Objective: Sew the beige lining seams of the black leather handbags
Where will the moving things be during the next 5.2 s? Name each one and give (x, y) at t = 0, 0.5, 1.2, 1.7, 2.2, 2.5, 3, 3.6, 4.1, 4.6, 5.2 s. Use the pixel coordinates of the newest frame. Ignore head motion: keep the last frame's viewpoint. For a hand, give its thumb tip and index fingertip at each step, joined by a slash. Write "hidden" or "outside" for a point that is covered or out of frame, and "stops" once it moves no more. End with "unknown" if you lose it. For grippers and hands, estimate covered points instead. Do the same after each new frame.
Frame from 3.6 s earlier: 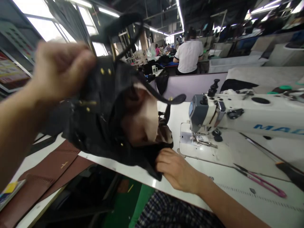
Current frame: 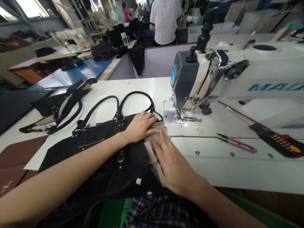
black leather handbag with beige lining: (107, 158) (110, 161) (108, 160) (108, 161) (125, 130) (128, 144) (130, 142) (129, 142) (128, 135) (125, 167) (132, 163)
left hand: (160, 130)/(159, 120) (155, 132)/(161, 121) (164, 129)/(161, 122) (164, 127)/(157, 126) (170, 108)/(168, 106) (174, 116)/(174, 114) (175, 115)/(174, 111) (175, 114)/(175, 110) (154, 119)/(167, 124) (167, 178)/(173, 179) (162, 180)/(170, 180)
right hand: (159, 155)/(151, 139) (169, 174)/(158, 183) (165, 169)/(157, 168) (166, 190)/(159, 183) (180, 144)/(173, 148) (187, 162)/(173, 163) (188, 158)/(175, 157) (187, 155)/(173, 152) (188, 161)/(179, 165) (174, 193)/(164, 189) (194, 184)/(182, 179)

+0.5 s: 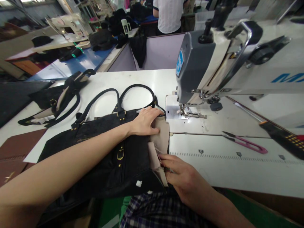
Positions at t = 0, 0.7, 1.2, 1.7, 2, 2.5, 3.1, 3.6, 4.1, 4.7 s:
black leather handbag with beige lining: (107, 158) (105, 157) (105, 158) (123, 126) (126, 141) (128, 139) (128, 138) (126, 132) (121, 166) (130, 161)
left hand: (156, 127)/(162, 117) (165, 125)/(161, 118) (165, 123)/(157, 122) (172, 102)/(170, 100) (176, 111)/(176, 109) (177, 110)/(176, 106) (177, 109)/(178, 105) (154, 114)/(168, 119) (167, 179)/(174, 180) (162, 179)/(170, 179)
right hand: (169, 173)/(157, 182) (166, 168)/(156, 166) (166, 189)/(158, 181) (182, 141)/(174, 146) (189, 161)/(173, 161) (191, 157)/(176, 155) (190, 154)/(175, 150) (191, 160)/(181, 163) (174, 194)/(164, 189) (196, 184)/(183, 179)

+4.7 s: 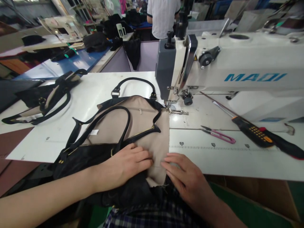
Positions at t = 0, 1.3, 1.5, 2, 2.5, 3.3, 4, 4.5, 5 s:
black leather handbag with beige lining: (114, 152) (112, 155) (112, 152) (111, 152) (117, 148) (122, 119) (122, 114) (122, 139) (118, 140)
left hand: (143, 168)/(152, 169) (149, 152)/(164, 136) (151, 139)/(164, 128) (155, 144)/(164, 138) (158, 146)/(163, 143) (159, 120)/(165, 117) (158, 125)/(143, 126) (153, 139)/(161, 131) (147, 128)/(161, 116)
right hand: (172, 170)/(161, 167) (164, 167)/(156, 165) (162, 168)/(155, 167) (167, 180)/(157, 177) (171, 165)/(163, 164) (168, 131)/(162, 131) (170, 126)/(161, 123) (170, 145)/(156, 145) (176, 139)/(159, 139)

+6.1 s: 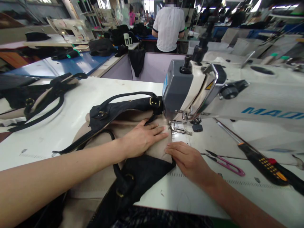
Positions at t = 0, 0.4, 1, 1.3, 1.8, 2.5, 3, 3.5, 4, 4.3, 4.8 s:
black leather handbag with beige lining: (114, 155) (115, 155) (115, 155) (117, 153) (116, 151) (118, 140) (119, 145) (122, 144) (121, 143) (123, 131) (126, 118)
left hand: (153, 142)/(168, 135) (150, 141)/(164, 142) (157, 147)/(169, 142) (155, 144)/(168, 138) (153, 143)/(168, 142) (154, 127)/(166, 125) (158, 212)/(164, 185) (138, 189)/(156, 176) (148, 187)/(163, 176) (151, 169)/(163, 166) (152, 144)/(165, 143)
right hand: (173, 154)/(163, 152) (173, 154)/(165, 152) (172, 158)/(166, 158) (175, 159)/(167, 156) (175, 162)/(167, 160) (169, 145)/(163, 143) (175, 175)/(162, 173) (176, 192)/(164, 193) (181, 194)/(164, 187) (182, 177)/(165, 173) (180, 153)/(165, 146)

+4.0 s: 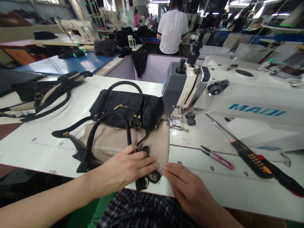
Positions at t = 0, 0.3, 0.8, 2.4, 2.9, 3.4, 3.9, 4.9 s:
black leather handbag with beige lining: (123, 133) (126, 124) (128, 112) (84, 166) (76, 171) (54, 152) (70, 154) (67, 153)
left hand: (146, 171)/(159, 164) (149, 157)/(160, 156) (151, 136)/(163, 137) (127, 107)/(126, 100) (110, 138)/(111, 128) (101, 102)/(119, 96) (130, 118)/(127, 123) (116, 122)/(125, 116)
right hand: (175, 179)/(160, 173) (176, 166)/(161, 161) (176, 145)/(163, 139) (139, 141)/(133, 135) unknown

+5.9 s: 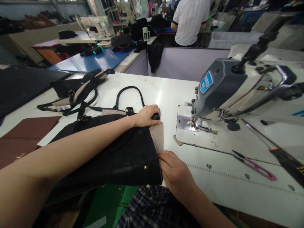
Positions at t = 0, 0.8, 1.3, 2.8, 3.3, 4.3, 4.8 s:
black leather handbag with beige lining: (107, 152) (120, 153) (142, 142) (141, 142) (143, 143) (148, 135) (146, 135)
left hand: (161, 122)/(159, 118) (164, 127)/(159, 123) (178, 122)/(173, 117) (189, 121)/(188, 116) (189, 120)/(188, 116) (187, 114)/(188, 108) (170, 135)/(173, 137)
right hand: (160, 162)/(151, 162) (156, 178)/(151, 167) (177, 157)/(173, 154) (200, 162)/(186, 151) (202, 162)/(188, 153) (200, 166)/(185, 151) (194, 175)/(178, 160)

